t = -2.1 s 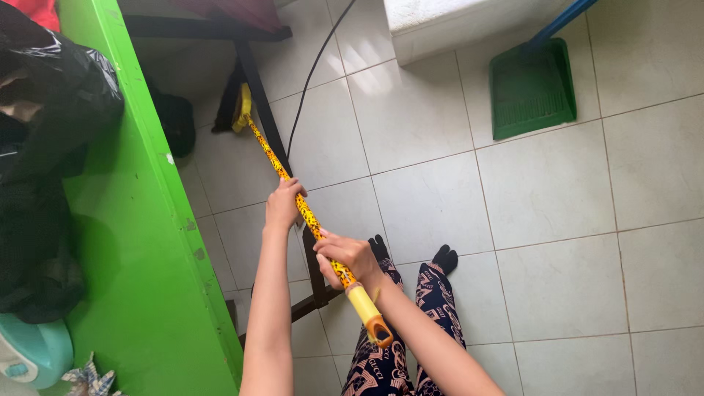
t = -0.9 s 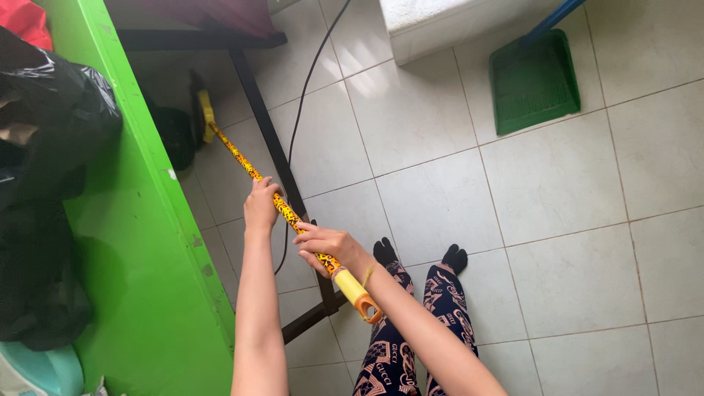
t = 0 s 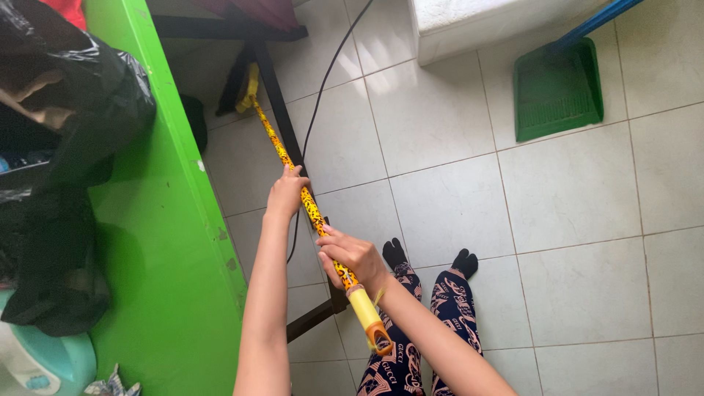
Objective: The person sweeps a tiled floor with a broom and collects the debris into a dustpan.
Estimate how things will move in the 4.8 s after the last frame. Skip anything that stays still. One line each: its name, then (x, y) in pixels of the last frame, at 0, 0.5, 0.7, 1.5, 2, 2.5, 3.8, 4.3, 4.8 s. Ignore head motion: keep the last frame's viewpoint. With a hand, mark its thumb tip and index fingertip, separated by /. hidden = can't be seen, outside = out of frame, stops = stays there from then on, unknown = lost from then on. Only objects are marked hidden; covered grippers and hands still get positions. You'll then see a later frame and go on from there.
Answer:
yellow leopard-print broom: (305, 196) (310, 230) (323, 238) (331, 281) (366, 297) (372, 304) (376, 300) (410, 300) (407, 288)
left hand: (302, 190)/(308, 190) (310, 226)/(315, 223) (322, 233)/(326, 228) (331, 268)/(334, 268) (364, 279)/(368, 278) (367, 280)/(371, 283) (376, 276)/(379, 278) (410, 272)/(412, 273) (405, 260)/(408, 263)
right hand: (325, 252)/(326, 251) (334, 295)/(335, 296) (349, 302)/(351, 304) (361, 341)/(361, 341) (399, 358)/(396, 355) (414, 358)/(410, 358) (415, 354)/(412, 356) (471, 366)/(473, 374) (443, 365)/(451, 355)

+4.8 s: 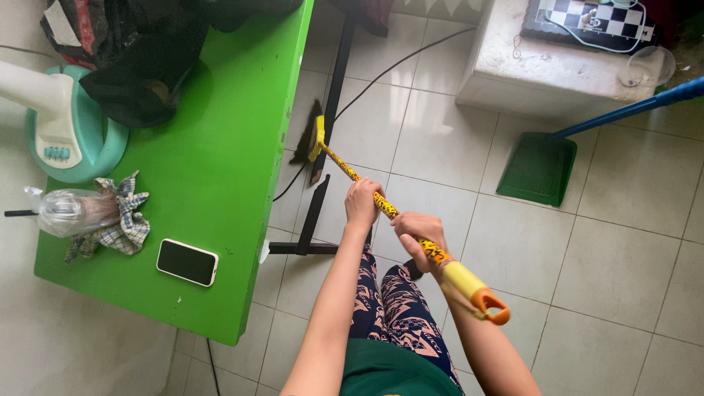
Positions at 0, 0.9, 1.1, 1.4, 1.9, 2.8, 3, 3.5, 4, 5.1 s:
yellow leopard-print broom: (380, 200) (359, 208) (349, 216) (362, 219) (358, 217) (409, 211) (431, 212) (475, 217) (486, 228) (472, 240)
left hand: (378, 195)/(380, 197) (362, 203)/(363, 205) (353, 213)/(353, 213) (366, 219)/(370, 217) (364, 213)/(363, 214) (412, 199)/(413, 204) (434, 200)/(433, 205) (471, 206)/(474, 208) (474, 222)/(484, 222) (458, 235)/(461, 232)
right hand: (402, 236)/(406, 240) (393, 231)/(402, 241) (369, 235)/(378, 243) (384, 237)/(393, 248) (379, 239)/(391, 249) (464, 259)/(473, 262) (501, 273)/(506, 277) (573, 290)/(567, 292) (599, 283)/(587, 289) (553, 265)/(544, 276)

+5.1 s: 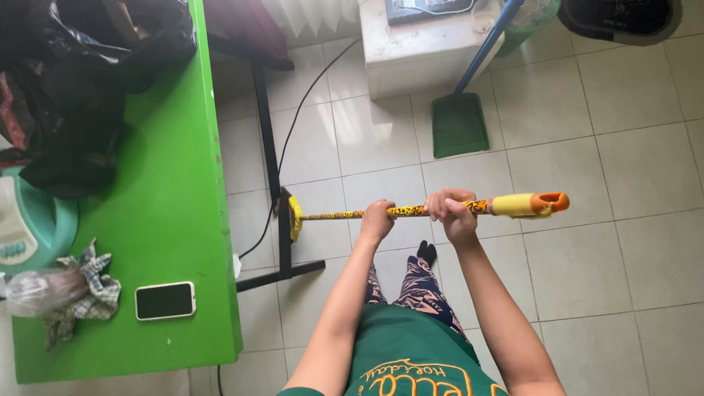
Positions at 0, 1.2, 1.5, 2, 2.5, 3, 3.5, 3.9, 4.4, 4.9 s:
yellow leopard-print broom: (396, 211) (370, 263) (352, 266) (386, 245) (422, 212) (389, 210) (425, 199) (402, 203) (420, 194) (389, 201)
left hand: (393, 214)/(394, 210) (353, 265)/(358, 261) (336, 267)/(340, 263) (373, 246)/(377, 243) (404, 216)/(408, 215) (369, 212)/(373, 210) (406, 201)/(406, 201) (385, 206)/(386, 206) (404, 196)/(406, 198) (372, 205)/(375, 207)
right hand: (450, 204)/(449, 216) (422, 250)/(420, 265) (396, 259)/(394, 271) (445, 236)/(440, 251) (503, 208)/(496, 221) (443, 209)/(440, 222) (500, 208)/(500, 219) (463, 202)/(463, 214) (490, 198)/(490, 210) (445, 196)/(445, 206)

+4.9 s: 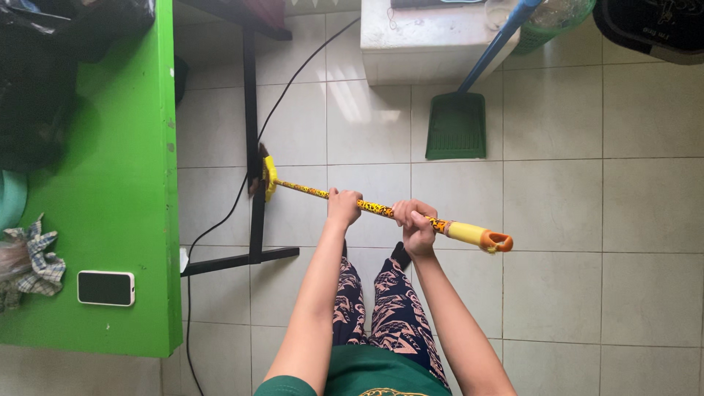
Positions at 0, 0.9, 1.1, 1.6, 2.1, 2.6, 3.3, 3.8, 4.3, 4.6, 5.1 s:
yellow leopard-print broom: (366, 206) (337, 200) (345, 193) (360, 195) (400, 216) (439, 241) (395, 252) (412, 250) (435, 255) (398, 247) (387, 252)
left hand: (355, 204)/(358, 206) (328, 199)/(334, 199) (336, 191)/(342, 191) (350, 189)/(356, 190) (388, 208)/(393, 209) (428, 229)/(432, 229) (389, 240)/(393, 241) (406, 232)/(411, 233) (428, 235)/(431, 235) (390, 231)/(394, 231) (386, 237)/(394, 237)
right hand: (414, 215)/(414, 225) (368, 207)/(365, 217) (381, 201)/(377, 211) (396, 212)/(392, 224) (450, 237)/(443, 254) (502, 270)/(502, 287) (442, 281)/(445, 295) (458, 294)/(457, 309) (506, 317)/(505, 332) (456, 286)/(456, 301) (426, 287)/(430, 300)

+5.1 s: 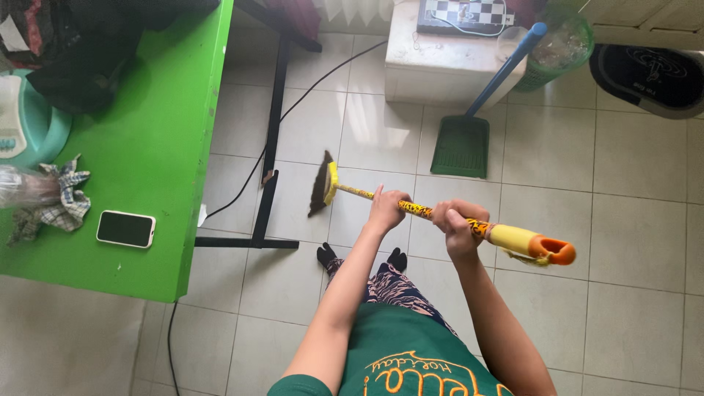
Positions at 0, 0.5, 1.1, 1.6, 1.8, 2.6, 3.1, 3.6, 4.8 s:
yellow leopard-print broom: (408, 206) (375, 214) (374, 222) (349, 230) (353, 232) (434, 211) (418, 182) (453, 171) (437, 158)
left hand: (402, 205)/(409, 205) (368, 210)/(375, 210) (371, 219)/(378, 218) (346, 227)/(350, 225) (349, 230)/(353, 229) (426, 211)/(436, 210) (405, 185)/(412, 184) (439, 180)/(449, 182) (426, 166)/(433, 170)
right hand: (453, 214)/(454, 229) (422, 214)/(426, 228) (411, 226)/(418, 240) (382, 230)/(386, 244) (385, 234)/(389, 250) (496, 219)/(498, 239) (472, 183)/(472, 200) (516, 165)/(514, 187) (493, 165)/(489, 181)

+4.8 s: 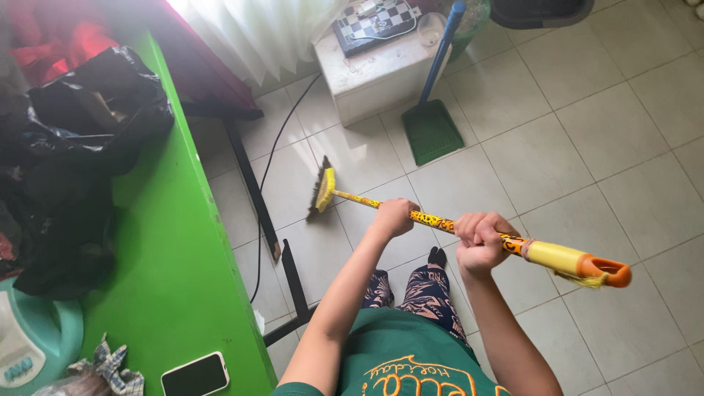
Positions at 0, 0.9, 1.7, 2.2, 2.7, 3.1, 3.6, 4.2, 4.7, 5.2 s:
yellow leopard-print broom: (419, 217) (406, 224) (473, 248) (523, 261) (492, 260) (478, 261) (518, 258) (552, 243) (539, 215) (518, 191)
left hand: (408, 217)/(416, 217) (394, 218)/(400, 218) (455, 245)/(457, 244) (498, 254)/(503, 255) (468, 255)/(470, 255) (458, 256)/(459, 256) (496, 251)/(499, 251) (532, 239)/(530, 233) (539, 225)/(538, 213) (519, 208)/(526, 192)
right hand: (482, 226)/(485, 241) (449, 242)/(444, 257) (543, 268)/(541, 288) (618, 289)/(617, 307) (591, 269)/(592, 283) (557, 264)/(561, 279) (601, 276)/(604, 293) (619, 248)/(611, 267) (565, 198)/(559, 216) (528, 175)/(530, 183)

